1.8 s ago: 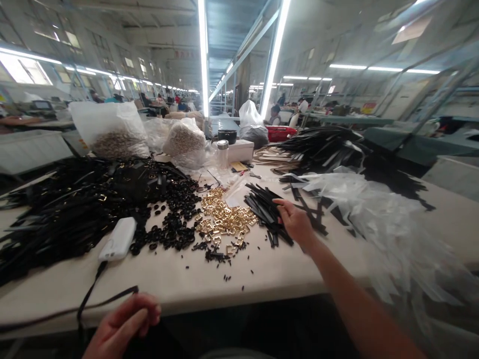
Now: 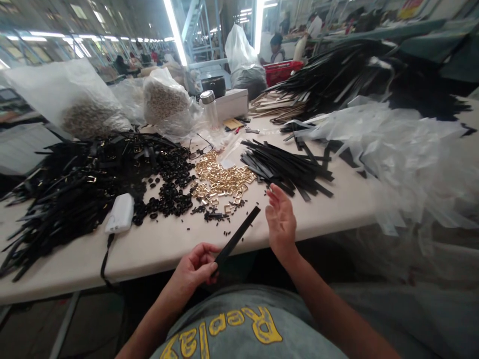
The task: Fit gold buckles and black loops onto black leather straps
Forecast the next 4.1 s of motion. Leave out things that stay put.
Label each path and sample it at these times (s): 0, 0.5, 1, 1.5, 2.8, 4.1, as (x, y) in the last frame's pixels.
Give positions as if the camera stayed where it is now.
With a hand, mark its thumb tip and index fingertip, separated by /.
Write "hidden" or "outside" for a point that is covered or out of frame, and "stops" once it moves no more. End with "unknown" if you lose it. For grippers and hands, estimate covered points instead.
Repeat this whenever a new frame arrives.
black leather strap: (235, 239) (238, 248) (223, 257) (219, 258) (225, 235) (225, 251)
small black loop: hidden hidden hidden hidden (176, 218) (215, 247)
left hand: (220, 262)/(219, 254) (214, 257)/(210, 231) (216, 252)/(212, 227) (215, 265)/(219, 255) (173, 218)/(174, 220) (211, 247)/(209, 245)
right hand: (263, 210)/(264, 193) (220, 266)/(217, 255) (220, 261)/(220, 260) (224, 259)/(224, 264) (221, 237)/(222, 238) (222, 254)/(221, 254)

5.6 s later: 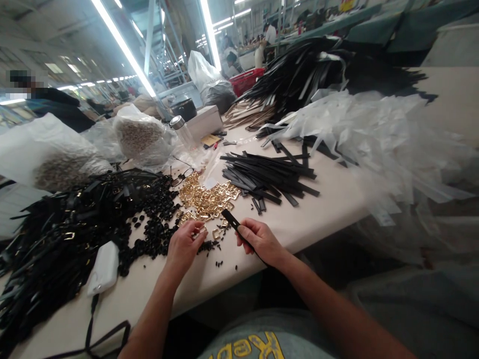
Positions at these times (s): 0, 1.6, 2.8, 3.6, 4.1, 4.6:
black leather strap: (241, 232) (236, 234) (202, 270) (193, 274) stops
small black loop: (236, 224) (234, 230) (198, 267) (197, 278) (199, 272) (196, 274)
gold buckle: (202, 230) (176, 239) (191, 256) (188, 264) (193, 268) (190, 272)
left hand: (207, 232)/(206, 229) (174, 238)/(171, 238) (182, 262)/(187, 255) (185, 269)/(186, 262) (185, 270)/(189, 264) (185, 270)/(175, 246)
right hand: (237, 226)/(240, 237) (229, 233)/(234, 244) (199, 271)/(205, 284) (201, 284)/(202, 296) stops

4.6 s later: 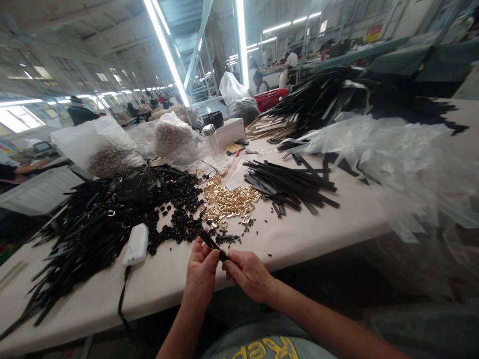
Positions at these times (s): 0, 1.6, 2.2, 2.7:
black leather strap: (220, 253) (214, 261) stops
gold buckle: (219, 253) hidden (215, 270) (219, 263)
left hand: (216, 250)/(206, 231) (214, 258)/(216, 254) (213, 265)/(213, 268) (212, 268)/(213, 262)

